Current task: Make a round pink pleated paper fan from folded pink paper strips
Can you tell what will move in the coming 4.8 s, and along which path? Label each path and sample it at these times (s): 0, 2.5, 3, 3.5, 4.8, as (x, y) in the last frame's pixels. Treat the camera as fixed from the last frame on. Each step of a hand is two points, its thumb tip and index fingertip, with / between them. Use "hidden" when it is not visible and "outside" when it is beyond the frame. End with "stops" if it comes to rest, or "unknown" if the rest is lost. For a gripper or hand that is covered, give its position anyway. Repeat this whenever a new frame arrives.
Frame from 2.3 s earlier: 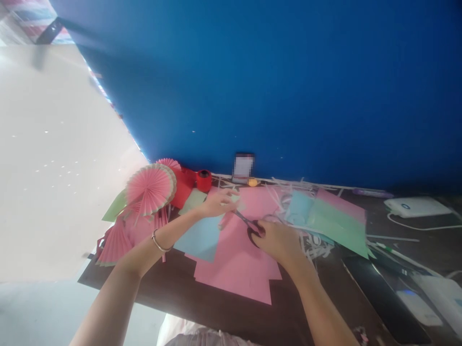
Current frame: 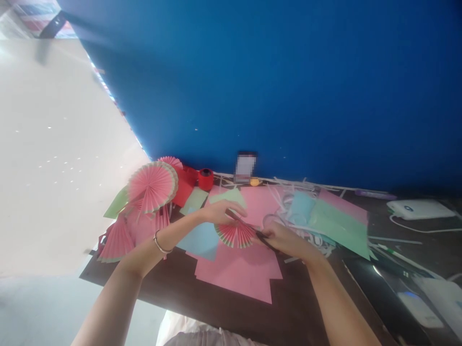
small pink pleated paper fan: (235, 232) (233, 234) (230, 234) (228, 234) (226, 234)
black-handled scissors: (254, 231) (254, 233) (254, 235) (252, 235) (246, 238)
left hand: (239, 225)/(248, 218) (235, 228)/(246, 203) (231, 224)/(231, 223) (219, 219)/(225, 218) (223, 223)/(217, 227)

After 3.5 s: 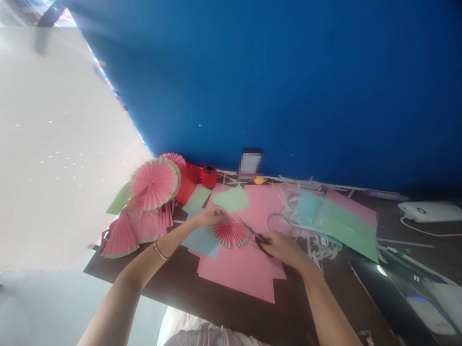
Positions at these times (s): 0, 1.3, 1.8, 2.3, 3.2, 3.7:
small pink pleated paper fan: (231, 233) (229, 233) (236, 227) (238, 219) (234, 215) (242, 222)
black-handled scissors: (256, 235) (250, 237) (255, 235) (253, 239) (249, 246) (247, 243)
left hand: (221, 217)/(228, 217) (226, 222)/(220, 225) (234, 215)/(226, 222) (235, 209)/(228, 216) (232, 211)/(227, 221) (235, 218)/(233, 230)

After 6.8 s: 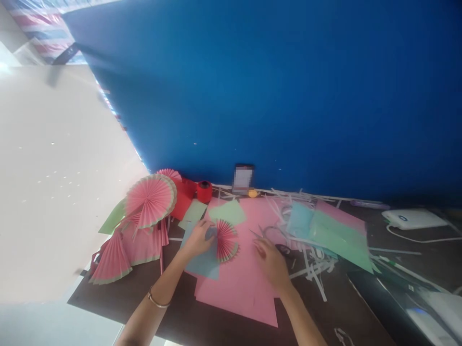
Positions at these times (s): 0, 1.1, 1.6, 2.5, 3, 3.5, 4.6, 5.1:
left hand: (212, 235)/(216, 228) (216, 248)/(223, 238) (211, 251)/(223, 242) (213, 250)/(224, 241) (221, 242)/(220, 231) (223, 243)/(223, 237) (226, 249)/(226, 241) (227, 248)/(226, 241)
right hand: (255, 245)/(251, 243) (236, 245)/(236, 249) (237, 244)/(238, 248) (235, 246)/(235, 249) (238, 247)/(234, 247) (236, 248)/(230, 248) (230, 249)/(226, 248) (233, 251)/(228, 251)

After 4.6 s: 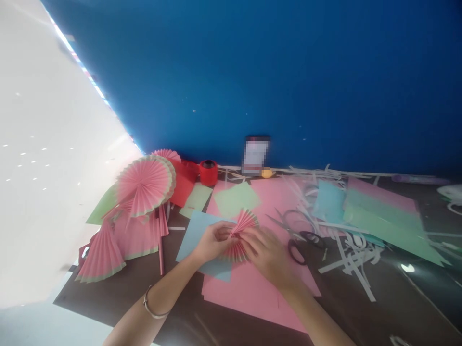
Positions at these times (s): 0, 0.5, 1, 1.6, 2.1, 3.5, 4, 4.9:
small pink pleated paper fan: (243, 235) (243, 235) (244, 236) (243, 236) (231, 227) (230, 229) (231, 231) (229, 239)
left hand: (239, 239)/(238, 229) (241, 238)/(238, 229) (239, 240)/(238, 230) (237, 235)/(237, 230) (210, 220)/(217, 213) (212, 238)/(222, 236) (212, 241)/(218, 243) (207, 222)/(216, 227)
right hand: (245, 239)/(239, 238) (248, 242)/(241, 241) (250, 241)/(245, 243) (250, 242)/(243, 241) (272, 226)/(270, 222) (238, 226)/(233, 225) (240, 226)/(239, 233) (241, 235)/(232, 237)

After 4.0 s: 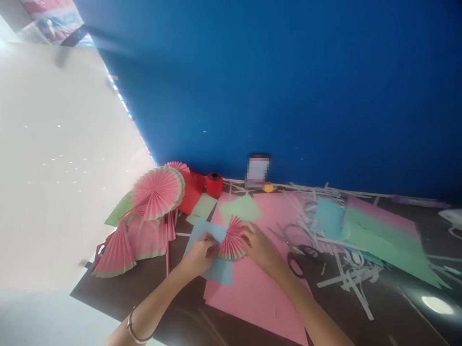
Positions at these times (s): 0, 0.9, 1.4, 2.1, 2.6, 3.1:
small pink pleated paper fan: (233, 240) (231, 247) (231, 247) (235, 247) (239, 245) (247, 239)
left hand: (216, 248)/(221, 250) (211, 230)/(220, 236) (219, 227)/(221, 236) (219, 231)/(220, 237) (221, 230)/(225, 232) (250, 254)/(242, 239)
right hand: (242, 236)/(241, 242) (242, 244)/(234, 245) (243, 245)/(236, 248) (248, 250)/(238, 250) (254, 249)/(241, 246) (260, 244)/(252, 242)

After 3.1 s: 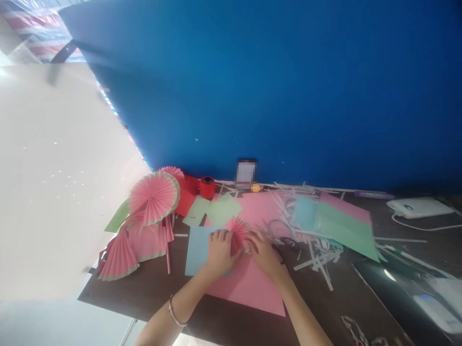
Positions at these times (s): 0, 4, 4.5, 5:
small pink pleated paper fan: (238, 235) (215, 234) stops
thin roll of white tape: (278, 230) (283, 207) (227, 195) (226, 202)
left hand: (240, 248)/(233, 236) (271, 205)/(272, 201) (224, 195)/(218, 190) (215, 206)/(211, 205)

